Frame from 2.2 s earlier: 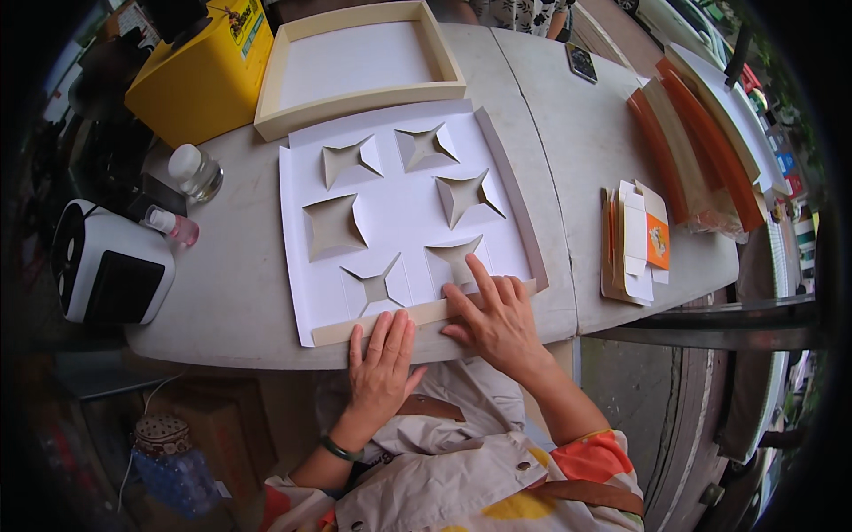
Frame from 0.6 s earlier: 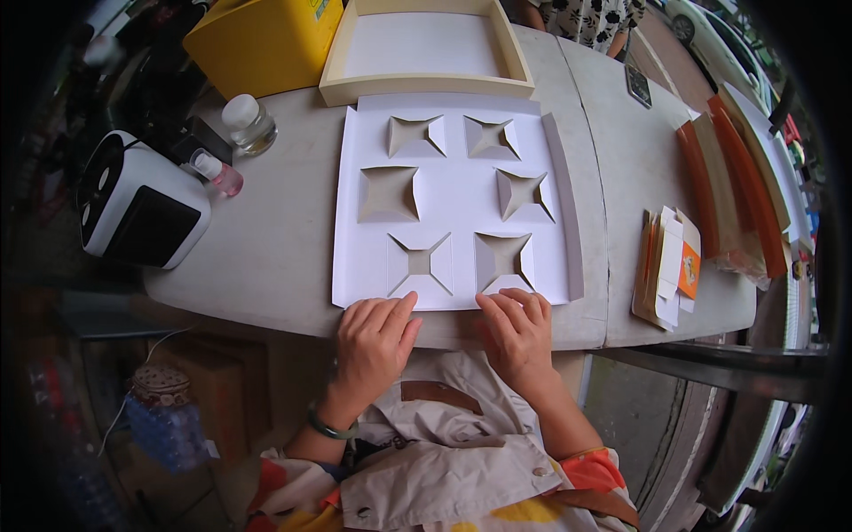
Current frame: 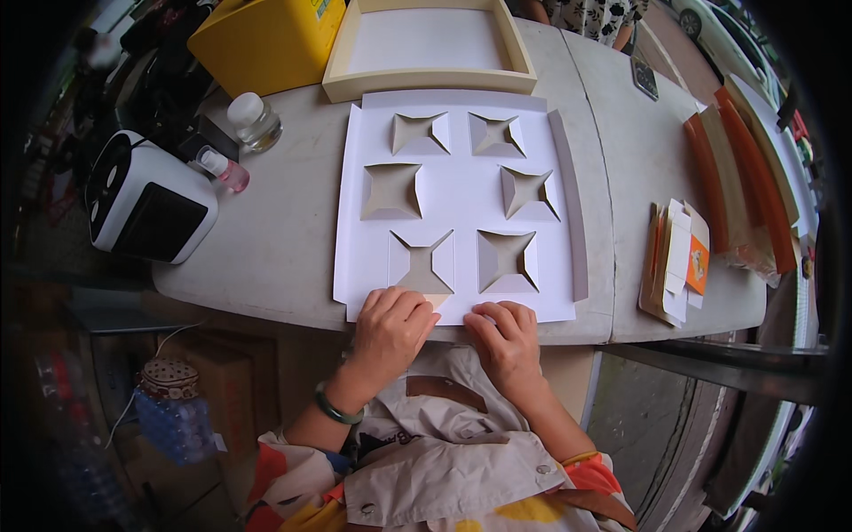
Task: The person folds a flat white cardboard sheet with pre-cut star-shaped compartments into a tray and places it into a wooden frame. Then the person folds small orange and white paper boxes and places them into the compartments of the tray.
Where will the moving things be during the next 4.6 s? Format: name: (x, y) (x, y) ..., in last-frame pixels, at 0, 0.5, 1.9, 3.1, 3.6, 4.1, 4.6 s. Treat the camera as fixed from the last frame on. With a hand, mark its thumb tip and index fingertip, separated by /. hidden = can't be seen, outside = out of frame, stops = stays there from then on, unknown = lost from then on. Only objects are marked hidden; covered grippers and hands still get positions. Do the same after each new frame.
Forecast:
white cardboard insert with six compartments: (461, 197) (460, 195) (461, 199) (458, 199) (456, 196) (489, 231) (566, 329)
left hand: (431, 322)/(429, 303) (405, 263)/(389, 248) (446, 279)/(433, 247) (429, 322)/(417, 265) (368, 325)/(358, 281) (345, 319)/(345, 293) (399, 129)/(389, 75)
right hand: (477, 333)/(471, 317) (477, 333)/(471, 317) (468, 338)/(461, 324) (497, 336)/(505, 311) (539, 332)/(566, 283) (595, 254)/(604, 231) (659, 285)/(658, 287)

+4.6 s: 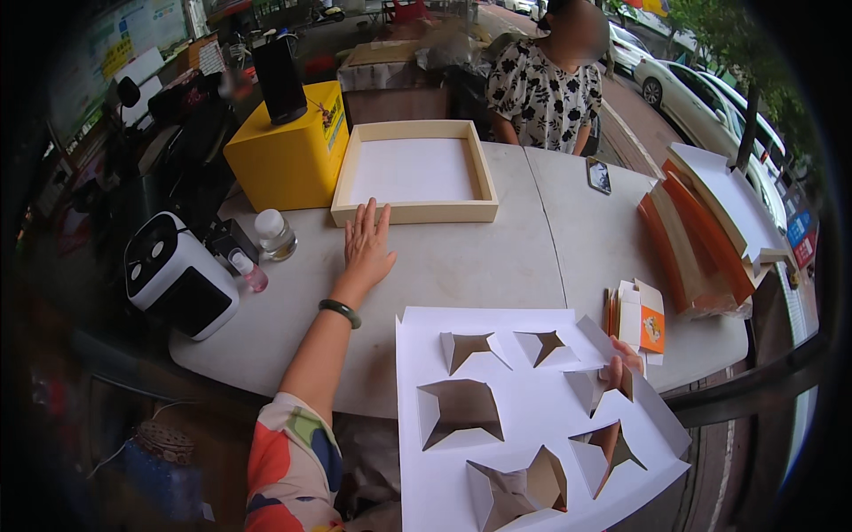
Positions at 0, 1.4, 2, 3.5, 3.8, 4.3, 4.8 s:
white cardboard insert with six compartments: (535, 407) (536, 308) (505, 290) (468, 274) (467, 274) (550, 263) (610, 238)
cream wood-colored box frame: (414, 170) (414, 170) (414, 170) (414, 170) (414, 170) (414, 170) (442, 284)
left hand: (389, 252)/(381, 207) (350, 365)/(357, 313) (351, 332)/(326, 277) (383, 328)/(359, 294) (385, 330)/(357, 293) (429, 356)/(406, 300) (355, 315)/(343, 290)
right hand: (614, 353)/(614, 356) (593, 288)/(588, 295) (619, 276)/(610, 265) unknown

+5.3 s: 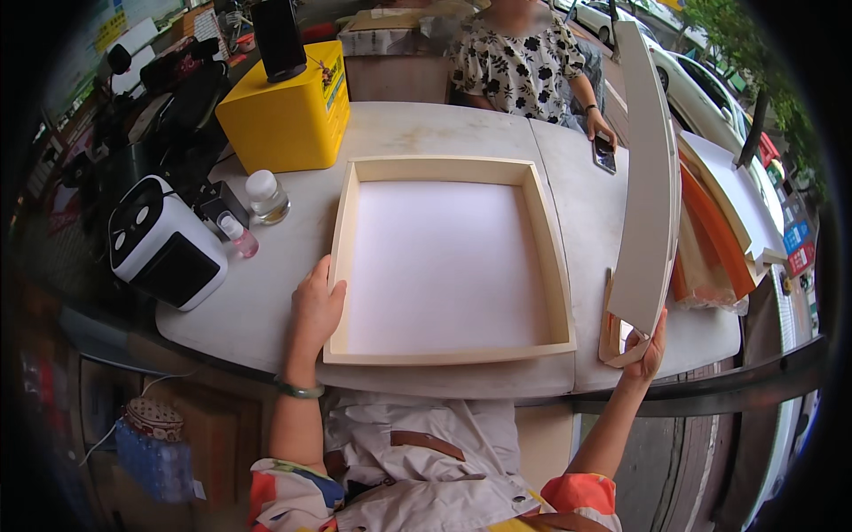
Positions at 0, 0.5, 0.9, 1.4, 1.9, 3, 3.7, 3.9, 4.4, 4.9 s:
white cardboard insert with six compartments: (655, 199) (676, 204) (681, 199) (675, 205) (631, 205) (446, 248) (455, 245) (461, 245) (455, 248) (453, 249)
cream wood-colored box frame: (445, 258) (442, 263) (488, 283) (449, 252) (437, 260) (445, 252) stops
left hand: (342, 284)/(330, 258) (342, 287)/(330, 259) (384, 275)/(367, 235) (336, 290)/(341, 246) (335, 296)/(331, 257) (332, 299)/(327, 267) (343, 289)/(339, 263) (345, 288)/(345, 261) (342, 287)/(339, 271) (352, 367)/(336, 277)
right hand: (662, 315)/(655, 300) (667, 320)/(659, 299) (665, 320)/(658, 300) (666, 324)/(657, 303) (654, 310)/(642, 293) (551, 299)/(556, 274) (566, 298)/(566, 277) (574, 302)/(573, 281) (571, 305)/(567, 281) (559, 351)/(566, 282)

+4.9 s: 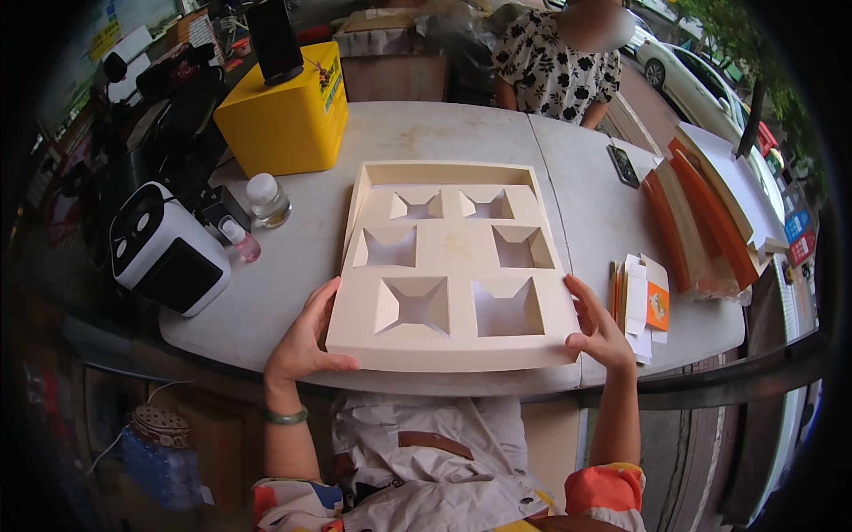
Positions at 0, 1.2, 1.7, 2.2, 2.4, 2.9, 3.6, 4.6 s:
white cardboard insert with six compartments: (455, 247) (450, 227) (452, 234) (451, 237) (450, 241) (450, 241) (450, 256) (448, 260)
left hand: (357, 369)/(339, 279) (361, 327)/(339, 273) (368, 336)/(348, 291) (371, 342)/(369, 329) (396, 359)/(395, 332) (417, 361)/(414, 339) (417, 359)/(409, 326) (436, 372)/(437, 343)
right hand: (564, 345)/(569, 276) (533, 320)/(559, 272) (529, 330)/(548, 297) (532, 327)/(539, 305) (523, 345)/(523, 312) (523, 347)/(522, 327) (525, 276)/(530, 252) (508, 214)/(514, 205)

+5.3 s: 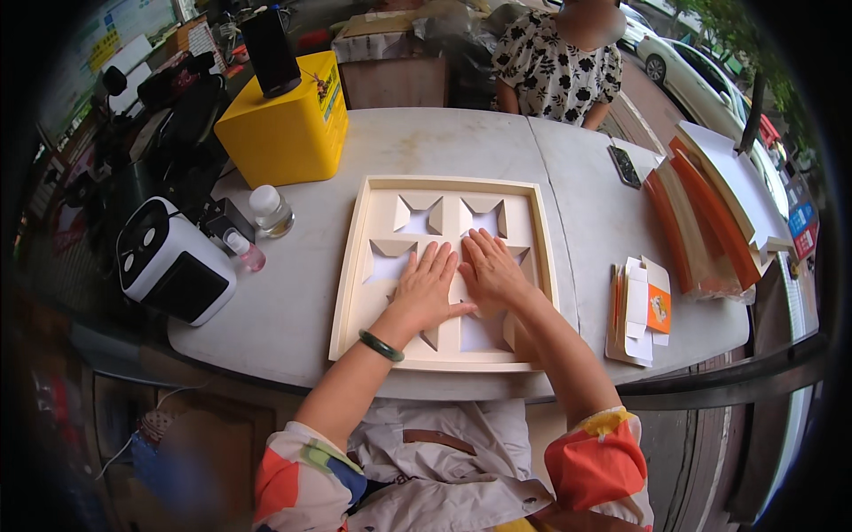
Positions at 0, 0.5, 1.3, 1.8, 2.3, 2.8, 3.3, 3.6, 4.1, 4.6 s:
white cardboard insert with six compartments: (453, 262) (453, 264) (452, 279) (450, 286) (452, 287) (451, 285) (449, 290) (449, 271) (444, 247) (441, 245)
cream wood-colored box frame: (450, 265) (450, 265) (450, 279) (450, 286) (452, 289) (450, 286) (448, 291) (448, 273) (444, 253) (441, 251)
left hand: (472, 309)/(452, 254) (375, 251)/(341, 219) (351, 252)/(350, 248) (361, 229)/(343, 217) (357, 233)/(349, 229) (351, 265)/(341, 236) (341, 344)/(328, 311) (338, 333)/(333, 300) (361, 293)/(341, 255) (402, 314)/(394, 278)
right hand: (462, 266)/(468, 238) (540, 238)/(556, 213) (548, 247)/(552, 231) (534, 206)/(541, 196) (543, 232)/(544, 202) (542, 257)/(548, 220) (552, 341)/(568, 303) (559, 341)/(565, 301) (536, 299)/(546, 261) (506, 298)/(500, 274)

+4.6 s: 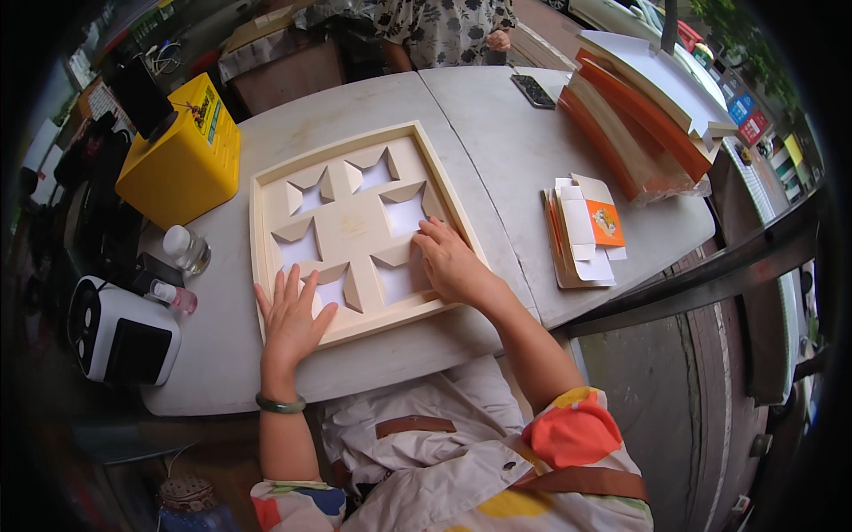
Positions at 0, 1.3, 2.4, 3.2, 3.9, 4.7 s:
small orange and white paper box: (594, 225) (415, 190) (363, 206) (355, 210) (360, 229) (364, 228)
left hand: (332, 308)/(313, 275) (375, 216)/(382, 192) (339, 218)/(347, 208) (336, 210)/(322, 190) (305, 232)/(340, 208) (342, 224)/(311, 183)
right hand: (431, 259)/(417, 236) (437, 177)/(432, 169) (376, 200)/(375, 191) (380, 187)/(368, 184) (372, 202)/(386, 152) (363, 219)/(369, 176)

